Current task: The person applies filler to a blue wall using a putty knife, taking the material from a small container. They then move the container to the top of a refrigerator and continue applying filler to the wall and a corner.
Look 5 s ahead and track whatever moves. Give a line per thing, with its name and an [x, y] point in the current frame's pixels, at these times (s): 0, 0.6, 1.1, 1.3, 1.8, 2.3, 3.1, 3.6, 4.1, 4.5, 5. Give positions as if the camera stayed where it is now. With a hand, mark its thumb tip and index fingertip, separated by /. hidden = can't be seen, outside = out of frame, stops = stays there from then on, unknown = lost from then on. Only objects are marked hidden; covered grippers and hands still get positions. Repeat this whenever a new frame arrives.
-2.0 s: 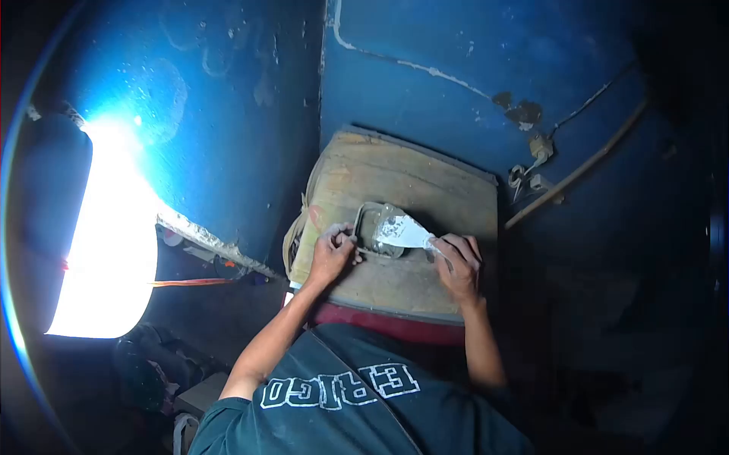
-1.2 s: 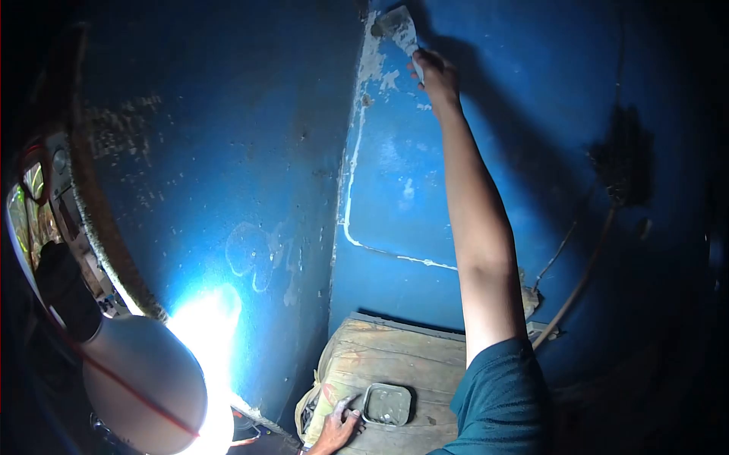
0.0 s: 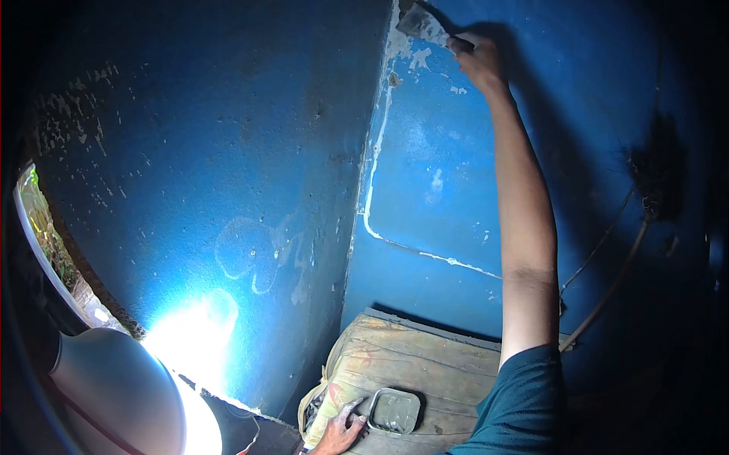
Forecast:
metal putty knife: [432, 30] [453, 20] [430, 10] [436, 19] outside [433, 8] [445, 15] [459, 32] [415, 84] [436, 89] [414, 71]
right hand: [449, 40]/[450, 38] [469, 19]/[481, 16] [446, 10]/[464, 13] [455, 19]/[474, 23] [465, 4]/[477, 5] [454, 0]/outside [470, 8]/[481, 5] [481, 31]/[490, 28] [432, 93]/[435, 86] [457, 96]/[465, 95] [430, 81]/[440, 76]

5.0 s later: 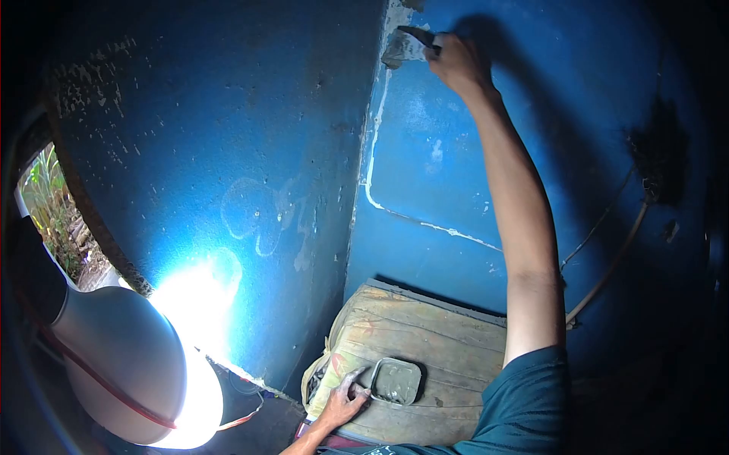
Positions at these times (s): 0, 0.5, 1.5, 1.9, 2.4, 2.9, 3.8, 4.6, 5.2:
metal putty knife: [412, 44] [442, 59] [410, 41] [427, 49] [421, 33] [401, 68] [424, 83] [437, 60] [415, 74]
right hand: [428, 54]/[438, 50] [458, 61]/[463, 50] [429, 48]/[435, 43] [448, 58]/[458, 55] [435, 46]/[441, 36] [396, 102]/[396, 83] [437, 107]/[430, 89] [462, 71]/[449, 57] [440, 85]/[427, 74]

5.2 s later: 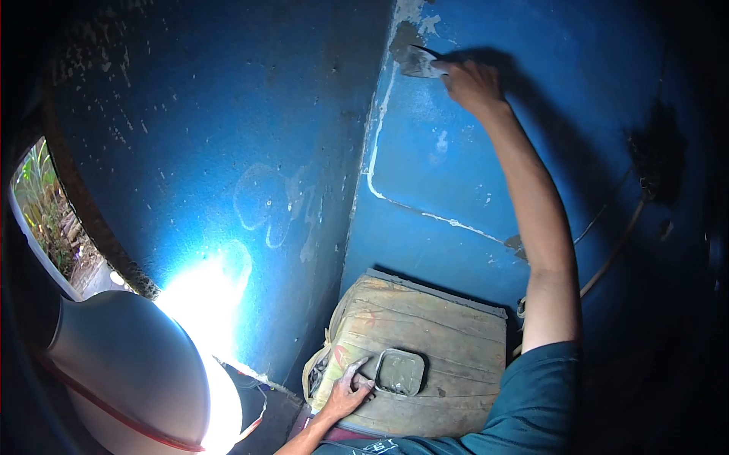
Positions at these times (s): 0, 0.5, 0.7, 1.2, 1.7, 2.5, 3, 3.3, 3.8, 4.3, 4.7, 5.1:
metal putty knife: [425, 65] [415, 37] [445, 47] outside [459, 14] [507, 106] [475, 364] [460, 387] [419, 399] [448, 392] [468, 351] [444, 88]
left hand: [371, 382]/[364, 360] [372, 383]/[364, 360] [373, 383]/[365, 360] [371, 381]/[364, 360] [372, 383]/[365, 361] [374, 386]/[368, 363] [374, 386]/[370, 365] [377, 387]/[374, 367] [376, 379]/[370, 378] [377, 374]/[370, 382] [370, 391]/[363, 388] [358, 422]/[355, 406]
right hand: [450, 77]/[437, 65] [441, 49]/[427, 38] [467, 57]/[456, 45] outside outside [524, 123]/[521, 112] [479, 384]/[474, 386] [464, 410]/[459, 408] [426, 421]/[431, 406] [454, 410]/[455, 397] [464, 374]/[472, 361] [444, 124]/[445, 103]

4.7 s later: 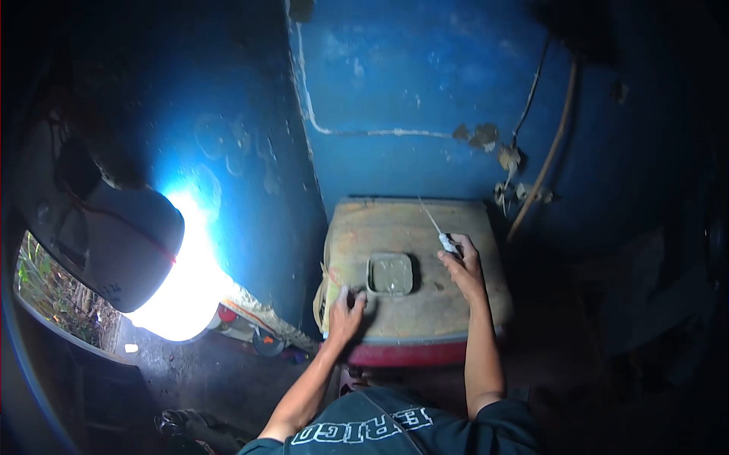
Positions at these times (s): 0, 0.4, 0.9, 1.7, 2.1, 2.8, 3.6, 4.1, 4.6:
metal putty knife: [439, 230] [316, 24] outside outside outside outside outside hidden hidden
left hand: [363, 294]/[358, 295] [364, 329]/[355, 313] [349, 318]/[339, 305] [350, 321]/[339, 308] [347, 318]/[334, 305] [349, 321]/[338, 307] [343, 317]/[329, 302] [343, 318]/[328, 301] unknown
right hand: [443, 252]/[448, 239] [322, 45]/[323, 33] outside outside outside outside outside outside unknown

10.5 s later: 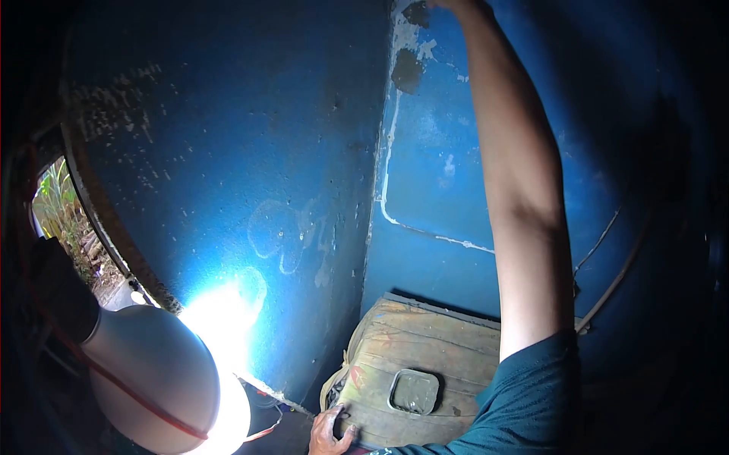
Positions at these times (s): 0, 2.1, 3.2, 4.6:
metal putty knife: hidden hidden [472, 342] outside
left hand: [353, 426]/[343, 407] [353, 426]/[339, 405] [364, 440]/[358, 419] [357, 431]/[354, 408]
right hand: outside outside [470, 378]/[477, 361] outside

